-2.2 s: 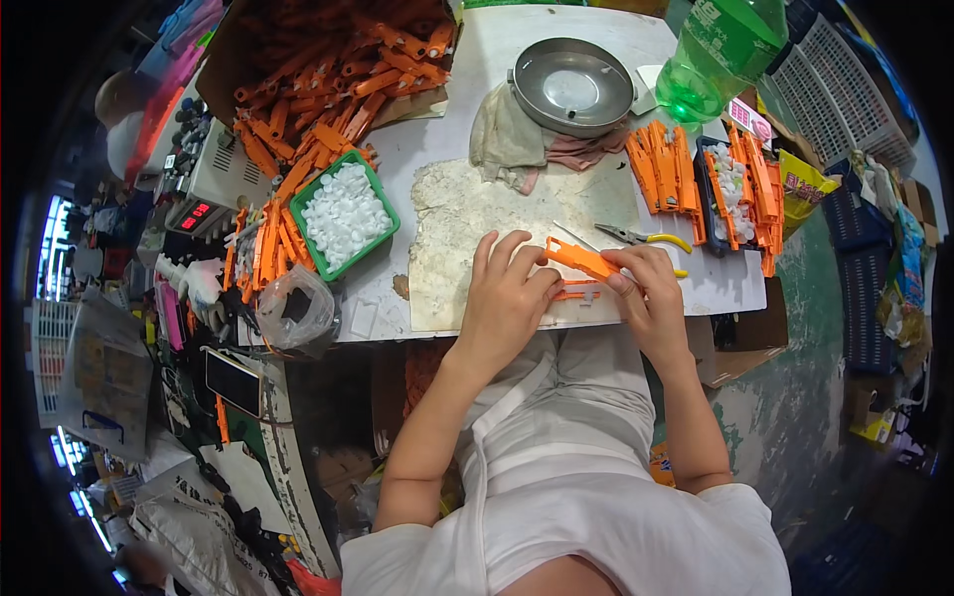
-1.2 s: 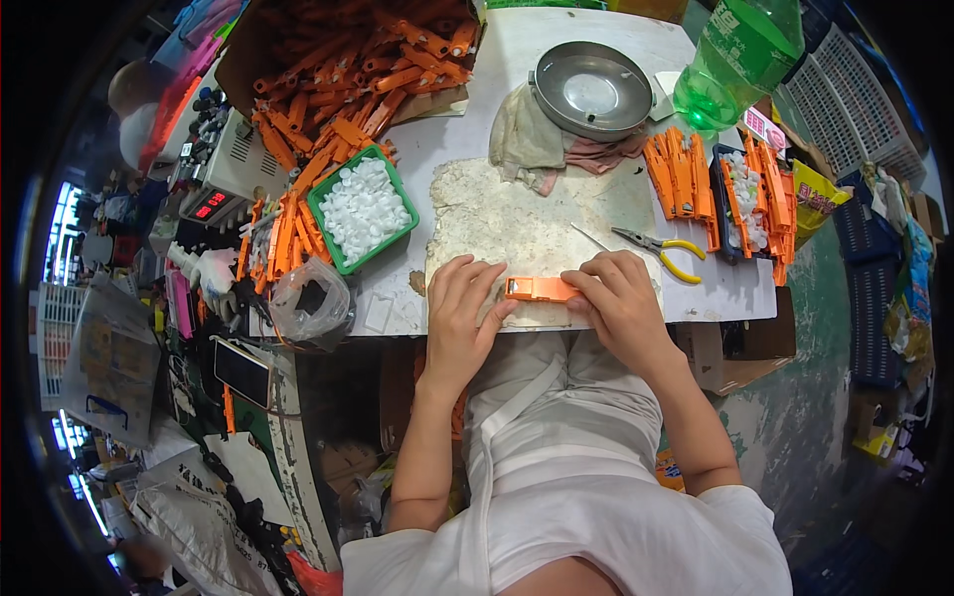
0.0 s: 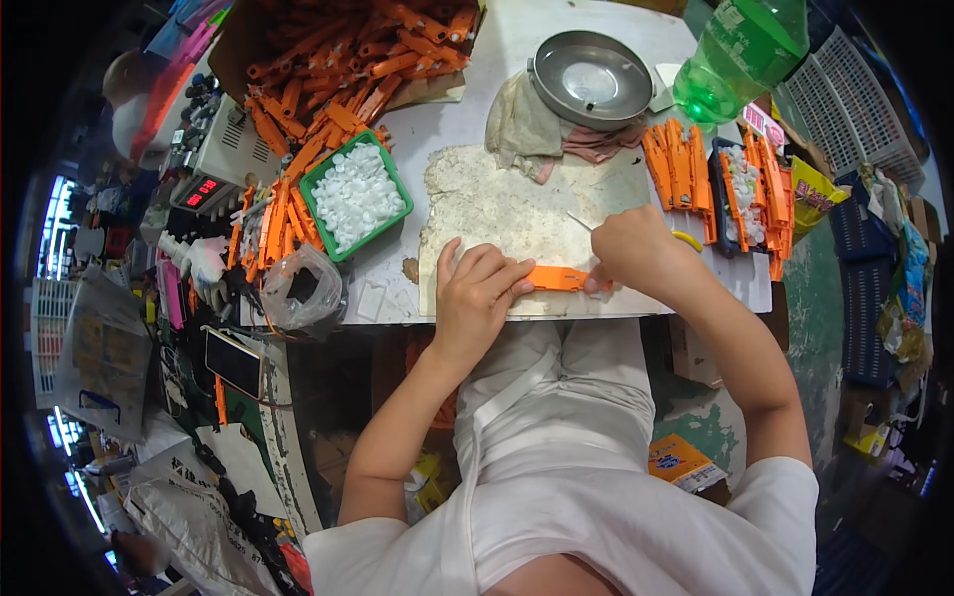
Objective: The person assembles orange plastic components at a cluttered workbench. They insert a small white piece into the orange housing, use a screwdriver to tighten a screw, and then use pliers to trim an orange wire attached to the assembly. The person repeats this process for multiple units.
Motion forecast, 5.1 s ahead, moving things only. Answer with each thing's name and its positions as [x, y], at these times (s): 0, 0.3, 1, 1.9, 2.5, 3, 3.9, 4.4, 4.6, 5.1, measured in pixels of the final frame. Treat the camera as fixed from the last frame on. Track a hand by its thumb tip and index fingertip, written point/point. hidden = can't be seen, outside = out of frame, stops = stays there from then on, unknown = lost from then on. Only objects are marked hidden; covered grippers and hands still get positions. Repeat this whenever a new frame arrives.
orange plastic housing cover: [556, 279] [564, 279] [592, 307] [539, 291] [509, 299] [528, 298] [478, 314] [483, 313] [494, 317] [593, 377]
twisted red and yellow cable: hidden hidden hidden hidden hidden hidden hidden hidden [573, 350] [623, 353]
left hand: [529, 287]/[530, 265] [527, 282]/[527, 262] [558, 332]/[556, 301] [531, 318]/[566, 298] [497, 329]/[531, 302] [516, 325]/[550, 303] [464, 339]/[499, 316] [468, 337]/[505, 315] [483, 345]/[519, 325] [562, 409]/[603, 393]
right hand: [591, 287]/[620, 264] [553, 288]/[574, 253] [647, 301]/[622, 284] [682, 324]/[670, 322] [610, 279]/[611, 257] unknown

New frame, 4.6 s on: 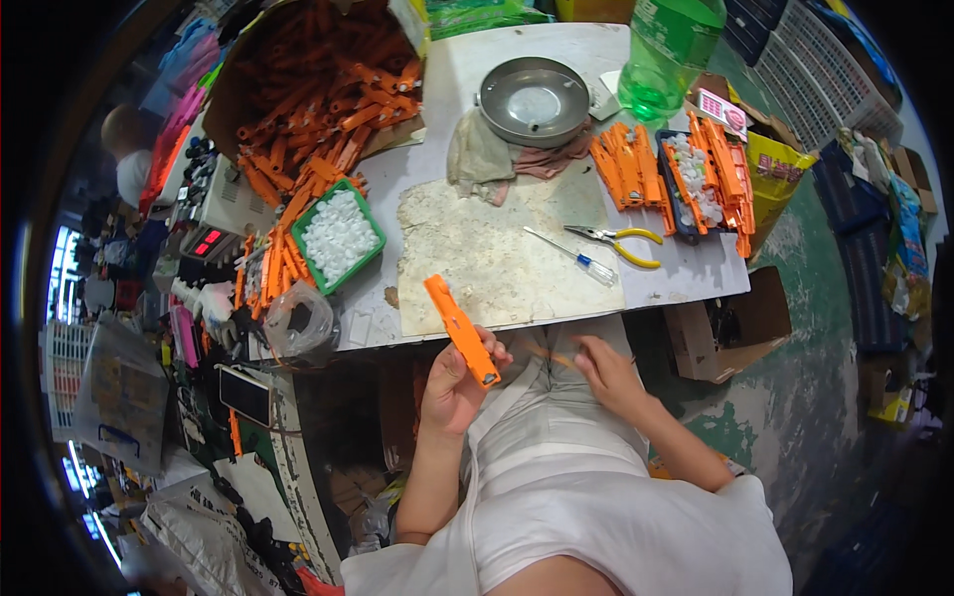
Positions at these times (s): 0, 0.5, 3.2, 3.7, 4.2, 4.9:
orange plastic housing cover: [462, 329] [551, 370] [512, 324] [477, 321] [518, 276] [499, 216]
twisted red and yellow cable: [555, 358] [599, 352] hidden hidden hidden [536, 349]
left hand: [453, 354]/[487, 335] [521, 401]/[567, 386] [495, 344]/[529, 333] [464, 340]/[497, 326] [507, 297]/[531, 284] [520, 227]/[510, 211]
right hand: [573, 363]/[573, 342] [654, 341]/[629, 348] unknown

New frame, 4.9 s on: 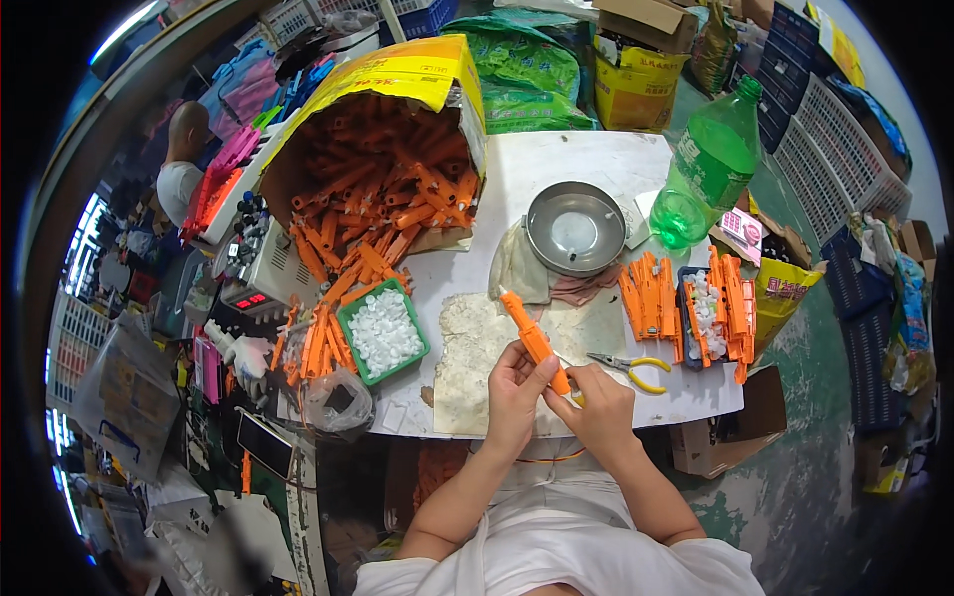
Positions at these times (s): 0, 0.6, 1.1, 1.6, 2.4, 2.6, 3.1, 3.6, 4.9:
orange plastic housing cover: [535, 343] [604, 290] [595, 291] [590, 292] [599, 284] [442, 426] hidden hidden hidden
twisted red and yellow cable: [552, 459] [571, 446] [562, 451] [557, 453] [579, 445] [516, 510] [523, 516] [536, 485] [551, 474]
orange plastic housing with inner parts: hidden hidden hidden hidden hidden hidden hidden [462, 299] [544, 348]
right hand: [547, 391]/[570, 381] [600, 324]/[620, 330] [595, 326]/[615, 332] [589, 329]/[605, 335] [596, 327]/[595, 341] [481, 461]/[491, 440] [538, 466]/[546, 460] [562, 416]/[580, 411] [555, 397]/[572, 392]

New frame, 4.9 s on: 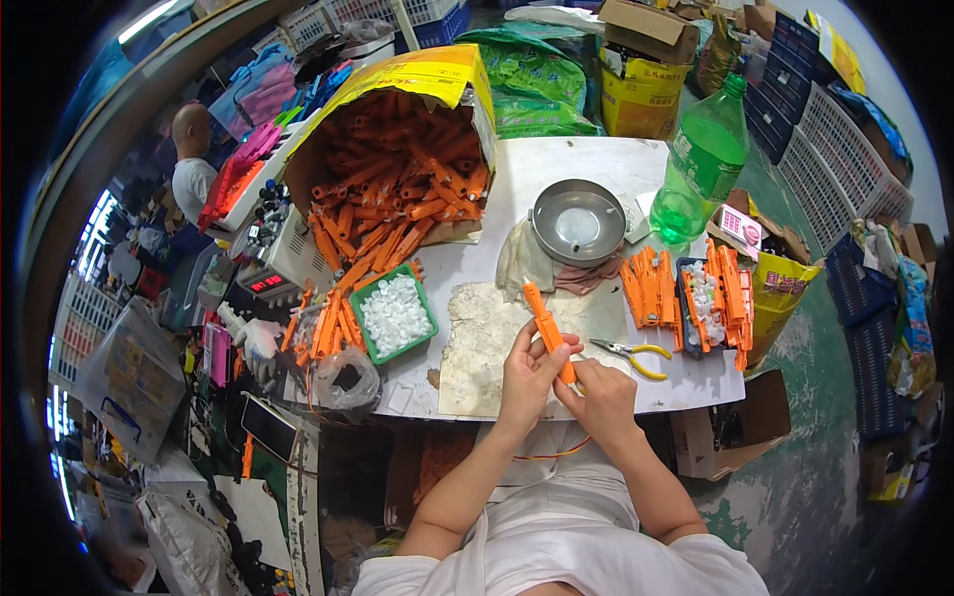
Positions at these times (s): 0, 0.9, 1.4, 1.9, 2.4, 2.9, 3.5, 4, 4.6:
orange plastic housing with inner parts: [549, 332] [531, 345] [546, 370] [541, 395] [535, 400] [538, 389] [540, 390] [538, 395] [539, 381]
small screwdriver with clear and blue handle: [589, 366] [589, 366] [586, 361] [599, 382] [593, 383] [592, 396] [592, 398] [589, 403] [586, 418]
left hand: [565, 346]/[551, 317] [552, 358]/[538, 329] [555, 386]/[553, 350] [545, 415]/[547, 368] [542, 418]/[548, 381] [544, 409]/[542, 362] [545, 410]/[545, 364] [543, 412]/[547, 375] [544, 394]/[542, 354]
right hand: [559, 381]/[576, 376] [579, 406]/[588, 387] [596, 371]/[606, 358] [607, 391]/[606, 381] [604, 395]/[596, 377] [604, 403]/[591, 402] [603, 404]/[590, 404] [604, 418]/[593, 401] [597, 423]/[584, 418]

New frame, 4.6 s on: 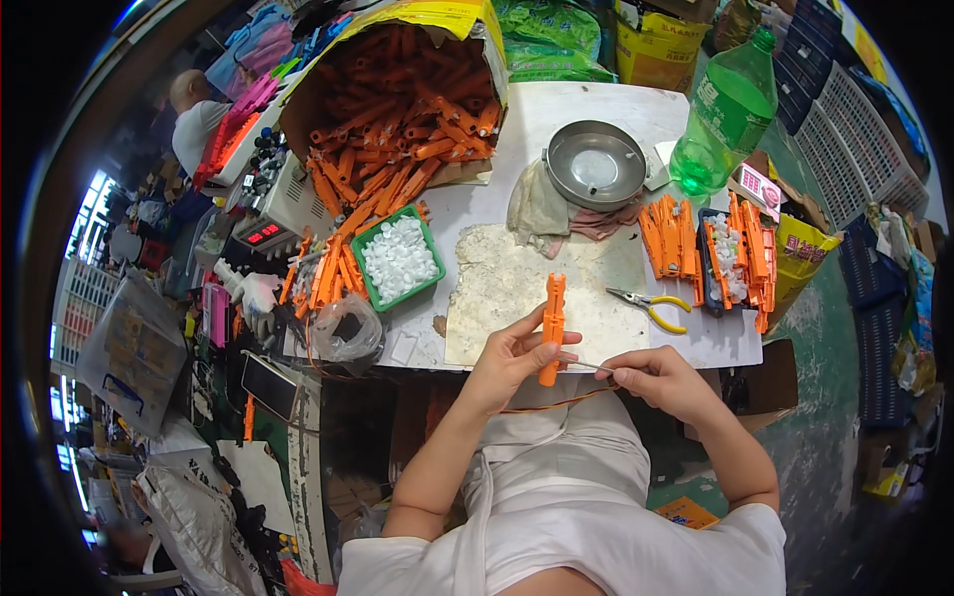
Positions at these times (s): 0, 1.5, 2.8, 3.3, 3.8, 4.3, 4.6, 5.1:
orange plastic housing with inner parts: [553, 329] [541, 310] [529, 304] [558, 301] [555, 298] [547, 291] [552, 304] [549, 309]
small screwdriver with clear and blue handle: [604, 371] [610, 316] hidden hidden hidden hidden [619, 313] [619, 317]
left hand: [559, 343]/[557, 301] [542, 331]/[541, 287] [528, 318]/[532, 283] [553, 317]/[559, 285] [550, 314]/[555, 282] [545, 316]/[541, 275] [553, 330]/[550, 286] [548, 336]/[547, 293]
right hand: [615, 378]/[600, 372] [616, 337]/[612, 307] [766, 477]/[752, 482] outside outside [724, 380]/[701, 382] [634, 331]/[630, 307] [636, 336]/[627, 313]

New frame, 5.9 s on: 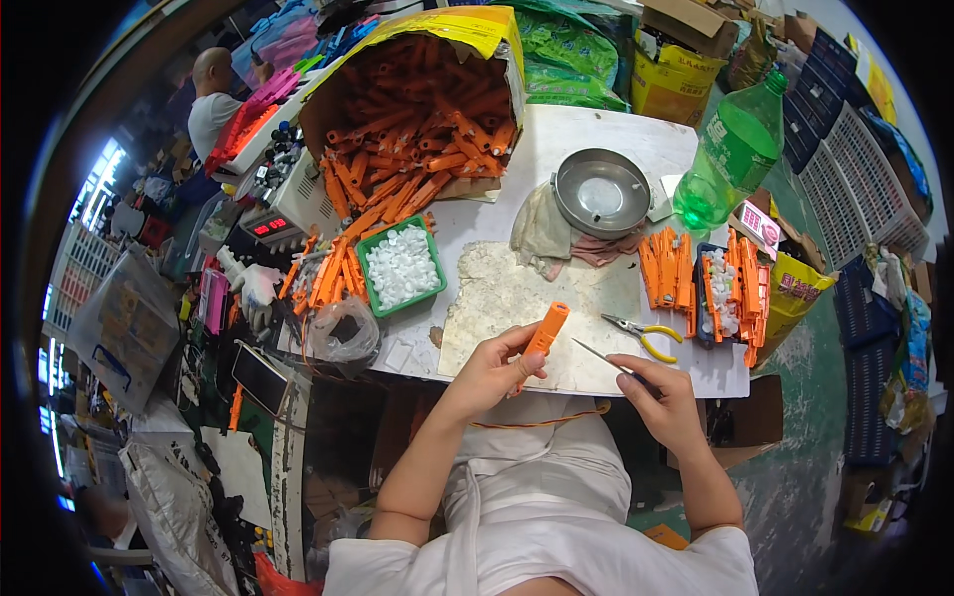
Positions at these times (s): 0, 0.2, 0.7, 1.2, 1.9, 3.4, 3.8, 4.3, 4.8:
orange plastic housing with inner parts: [543, 337] [542, 341] [546, 347] [533, 351] [540, 355] [526, 325] [537, 348] stops
orange plastic housing cover: hidden hidden hidden hidden hidden hidden [537, 345] [565, 298] [569, 297]
small screwdriver with clear and blue handle: [616, 365] [602, 372] [600, 382] [586, 382] [587, 392] hidden [613, 278] stops
left hand: [545, 358]/[545, 327] [549, 361]/[549, 327] [555, 371]/[553, 333] [541, 361]/[542, 337] [549, 364]/[547, 351] [523, 328]/[530, 309] [489, 334]/[466, 304] [429, 401]/[392, 340] outside
right hand: [620, 379]/[613, 358] [613, 384]/[602, 366] [609, 388]/[592, 385] [596, 400]/[589, 378] [597, 406]/[584, 389] [588, 311]/[592, 286] [558, 363]/[557, 336] [576, 323]/[581, 300] [552, 359]/[560, 338]

